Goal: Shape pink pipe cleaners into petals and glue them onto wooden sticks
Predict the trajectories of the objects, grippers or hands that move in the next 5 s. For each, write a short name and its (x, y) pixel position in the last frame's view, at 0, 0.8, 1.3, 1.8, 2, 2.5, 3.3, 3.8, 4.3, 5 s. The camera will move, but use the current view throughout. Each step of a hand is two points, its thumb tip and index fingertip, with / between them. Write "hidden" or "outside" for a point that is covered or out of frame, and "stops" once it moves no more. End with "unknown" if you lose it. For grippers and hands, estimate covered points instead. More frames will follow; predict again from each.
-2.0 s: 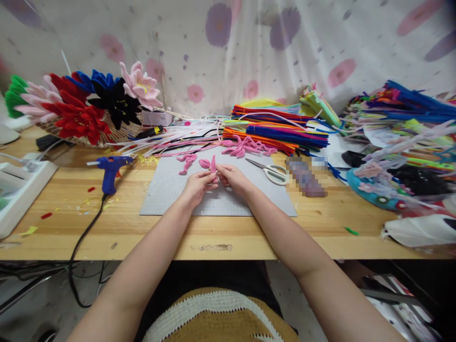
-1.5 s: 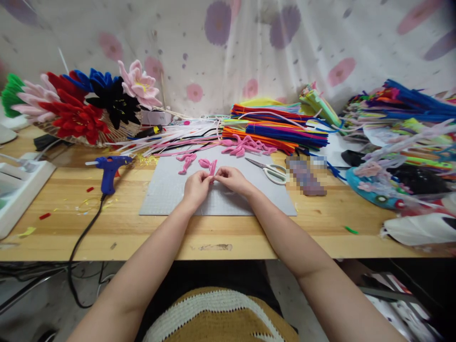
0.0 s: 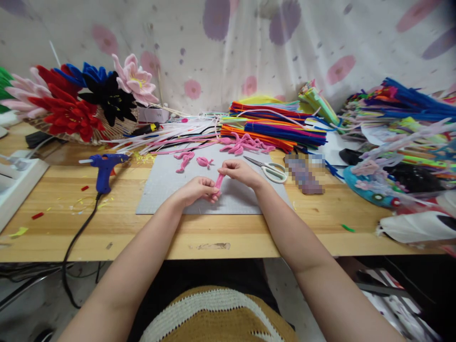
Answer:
pink pipe cleaner petal: (219, 180) (218, 178) (220, 173) (211, 167) (210, 167) (209, 167) (217, 169) (216, 169) (216, 170) (219, 163)
left hand: (221, 191)/(218, 193) (219, 180)/(221, 184) (219, 179)/(223, 181) (213, 172)/(215, 173) (213, 171)/(214, 171) (214, 171)/(212, 171) (217, 173)/(203, 166) (220, 177)/(206, 166) (215, 173)/(202, 167) (216, 172)/(213, 170)
right hand: (218, 169)/(228, 174) (216, 172)/(222, 175) (215, 170)/(219, 173) (216, 171)/(217, 175) (215, 174)/(217, 176) (212, 173)/(215, 176) (211, 170)/(215, 173) (210, 169)/(215, 172) (211, 170)/(214, 174) (213, 163)/(221, 170)

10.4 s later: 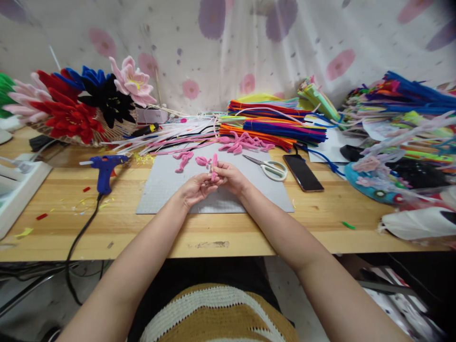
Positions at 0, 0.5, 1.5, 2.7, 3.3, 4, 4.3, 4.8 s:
pink pipe cleaner petal: (214, 167) (215, 168) (217, 173) (206, 172) (204, 174) stops
left hand: (213, 177)/(215, 176) (212, 176)/(215, 175) (220, 179)/(216, 182) (204, 164)/(203, 169) (208, 168)/(203, 173) (205, 165)/(200, 171) (205, 163)/(202, 169) (208, 166)/(204, 169)
right hand: (211, 169)/(213, 170) (212, 169)/(214, 170) (215, 163)/(221, 170) (211, 177)/(211, 179) (203, 175)/(208, 178) stops

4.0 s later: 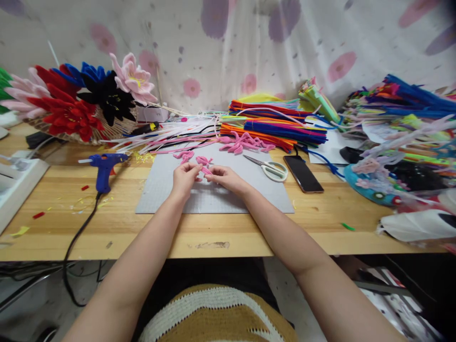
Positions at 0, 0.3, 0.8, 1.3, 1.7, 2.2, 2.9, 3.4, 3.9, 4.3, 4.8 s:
left hand: (206, 165)/(201, 170) (206, 163)/(203, 169) (209, 166)/(205, 169) (210, 167)/(207, 171) (213, 169)/(209, 172) (211, 169)/(209, 167) (210, 169)/(209, 168) (210, 171)/(210, 165) (215, 174)/(214, 170) (212, 173)/(212, 167) (211, 168)/(206, 171)

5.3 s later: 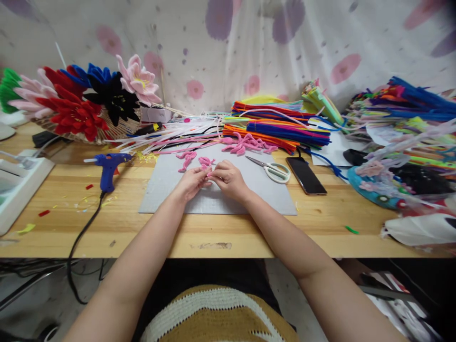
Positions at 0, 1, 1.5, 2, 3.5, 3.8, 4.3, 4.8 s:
pink pipe cleaner petal: (208, 174) (209, 174) (210, 173) (207, 170) (216, 169) (218, 168) (208, 169) (207, 171)
left hand: (213, 167)/(209, 172) (214, 168)/(208, 174) (216, 168)/(211, 173) (206, 159)/(203, 168) (217, 167)/(212, 175) (216, 169)/(211, 174) (206, 159)/(205, 170) (212, 168)/(206, 168)
right hand: (207, 177)/(209, 181) (208, 179)/(208, 182) (208, 176)/(208, 179) (210, 176)/(212, 180) (208, 169)/(213, 172) (213, 165)/(216, 168) (216, 168)/(218, 173) (208, 177)/(210, 177)

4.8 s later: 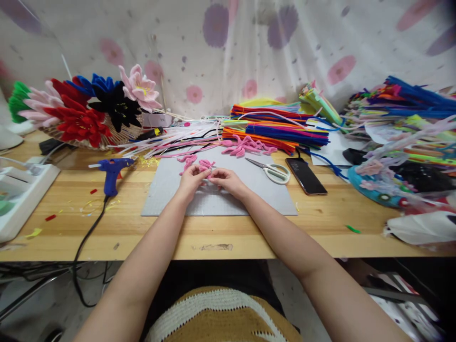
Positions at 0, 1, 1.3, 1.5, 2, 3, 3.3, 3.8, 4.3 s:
pink pipe cleaner petal: (207, 174) (208, 171) (206, 169) (199, 164) (199, 176) (210, 175) (208, 175) (208, 174) (206, 172)
left hand: (212, 171)/(206, 171) (212, 168)/(208, 167) (213, 170)/(212, 171) (207, 167)/(208, 169) (197, 168)/(197, 180) (216, 167)/(215, 173) (213, 167)/(212, 175) (213, 166)/(212, 169) (209, 161)/(209, 162)
right hand: (209, 179)/(210, 179) (209, 172)/(212, 176) (209, 177)/(209, 176) (219, 170)/(216, 169) (216, 161)/(217, 162) (208, 179)/(210, 182) (206, 178)/(209, 180) (208, 177)/(213, 179) (208, 168)/(214, 175)

